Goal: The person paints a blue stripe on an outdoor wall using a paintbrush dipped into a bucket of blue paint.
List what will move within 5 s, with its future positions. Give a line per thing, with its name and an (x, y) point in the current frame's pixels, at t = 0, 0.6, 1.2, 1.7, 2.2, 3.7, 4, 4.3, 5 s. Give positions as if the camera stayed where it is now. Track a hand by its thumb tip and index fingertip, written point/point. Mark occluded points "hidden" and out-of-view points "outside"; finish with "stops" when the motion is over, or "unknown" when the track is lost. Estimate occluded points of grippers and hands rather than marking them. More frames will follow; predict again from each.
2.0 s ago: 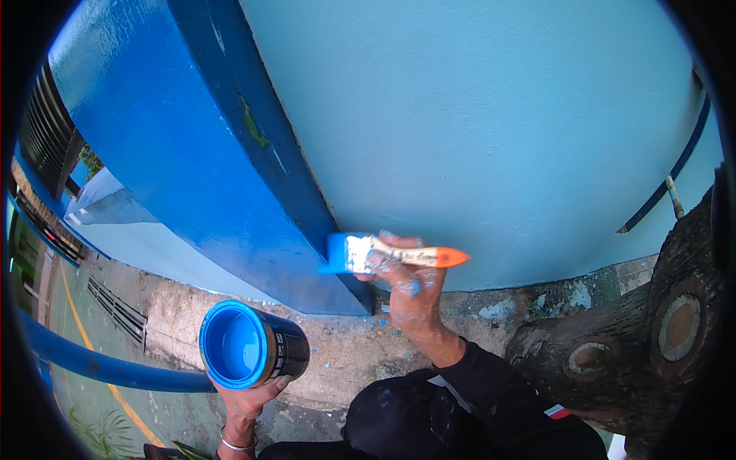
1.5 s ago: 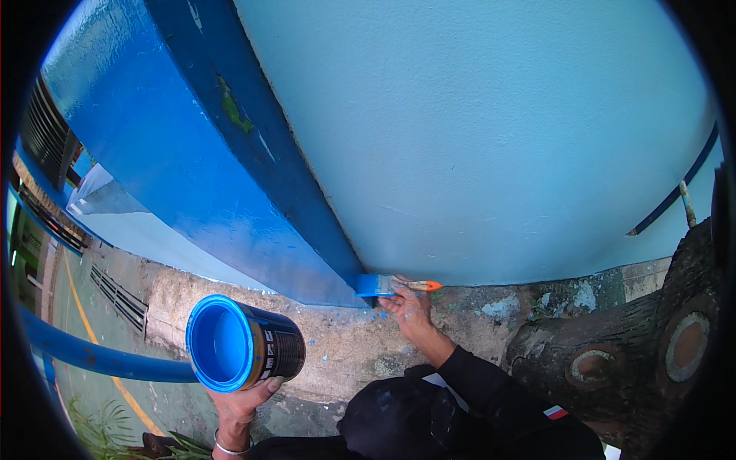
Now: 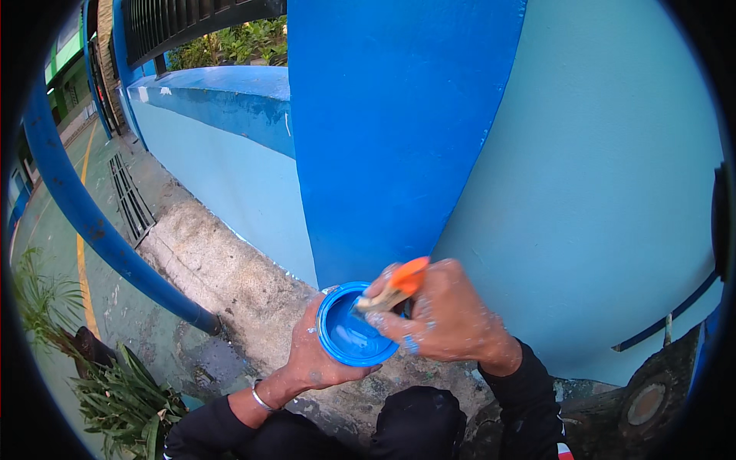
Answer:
paintbrush with orange-tipped wooden handle: (385, 297) (445, 283) (452, 277) (425, 314) (425, 306) (454, 283) (516, 217) (452, 278) (535, 218)
open can of blue paint: (358, 325) (351, 319) (331, 318) (324, 318) (319, 320) (329, 324) (327, 318) (303, 305) (285, 296)
left hand: (381, 366)/(351, 296) (375, 360)/(342, 294) (352, 360)/(317, 295) (344, 358)/(306, 295) (339, 361)/(298, 295) (351, 364)/(322, 301) (346, 361)/(317, 289) (330, 341)/(321, 268) (308, 341)/(273, 257)
right hand: (375, 319)/(375, 297) (449, 286)/(455, 272) (458, 284)/(460, 273) (421, 311)/(430, 308) (429, 308)/(434, 302) (451, 285)/(455, 272) (525, 222)/(522, 205) (461, 277)/(462, 271) (539, 223)/(545, 215)

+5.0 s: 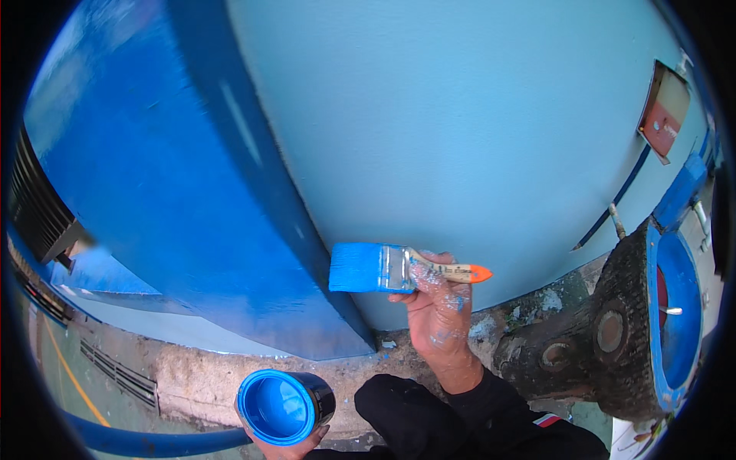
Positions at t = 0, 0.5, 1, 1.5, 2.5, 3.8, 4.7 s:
paintbrush with orange-tipped wooden handle: (408, 269) (394, 320) (362, 232) (391, 294) (415, 302) (317, 370) (402, 280)
open can of blue paint: (285, 406) (299, 406) (289, 399) (289, 398) (296, 395) (316, 390) (308, 385)
left hand: (321, 422)/(258, 386) (338, 427)/(272, 391) (330, 418)/(262, 388) (327, 416)/(261, 388) (337, 412)/(272, 387) (358, 406)/(291, 375) (353, 401)/(282, 375)
right hand: (414, 274)/(417, 257) (391, 318)/(397, 312) (359, 232)/(360, 218) (391, 290)/(394, 280) (411, 315)/(422, 295) (311, 385)/(309, 361) (408, 265)/(411, 251)

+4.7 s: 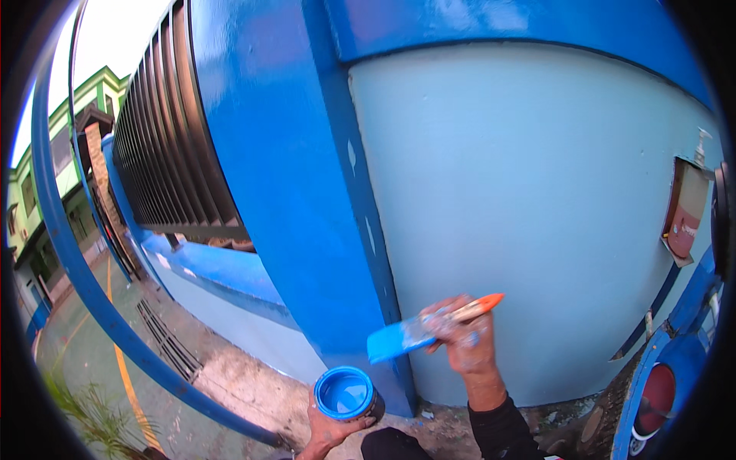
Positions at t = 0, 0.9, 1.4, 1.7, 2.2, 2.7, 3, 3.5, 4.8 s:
paintbrush with orange-tipped wooden handle: (428, 328) (405, 153) (388, 59) (402, 125) (384, 88) (394, 93) (391, 122) (388, 100) (402, 206)
open can of blue paint: (348, 396) (291, 406) stops
left hand: (373, 419)/(333, 383) (316, 423)/(279, 396) unknown
right hand: (432, 319)/(439, 315) (418, 132)/(418, 136) (398, 48)/(398, 61) (412, 102)/(410, 114) (395, 77)/(392, 89) (406, 87)/(403, 97) (402, 117)/(401, 125) (398, 98)/(399, 102) (411, 210)/(413, 207)

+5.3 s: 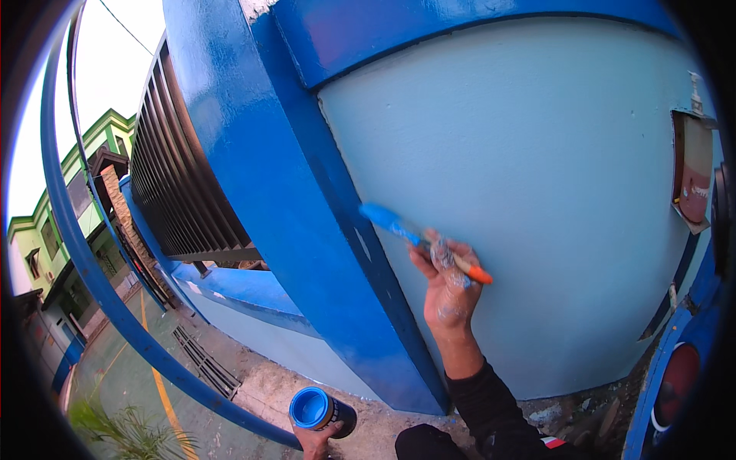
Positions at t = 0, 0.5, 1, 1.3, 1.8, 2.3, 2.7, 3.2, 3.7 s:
paintbrush with orange-tipped wooden handle: (423, 242) (400, 246) (423, 302) (430, 322) (458, 353) (420, 301) (437, 324) (459, 349) (333, 378)
open can of blue paint: (321, 412) (318, 411) (320, 412) (320, 412) (318, 410) (319, 412) (319, 412) (329, 407) (367, 406)
left hand: (341, 424)/(305, 405) (337, 424)/(303, 406) (338, 426)/(306, 408) (338, 426)/(308, 408) (336, 423)/(310, 406) (337, 426)/(307, 406) (339, 425)/(305, 405) (353, 426)/(319, 400) (387, 427)/(351, 391)
right hand: (433, 244)/(436, 237) (407, 251)/(411, 243) (433, 308)/(436, 301) (436, 328)/(440, 320) (457, 351)/(461, 346) (415, 301)/(420, 293) (447, 330)/(453, 319) (466, 352)/(474, 335) (334, 385)/(332, 366)

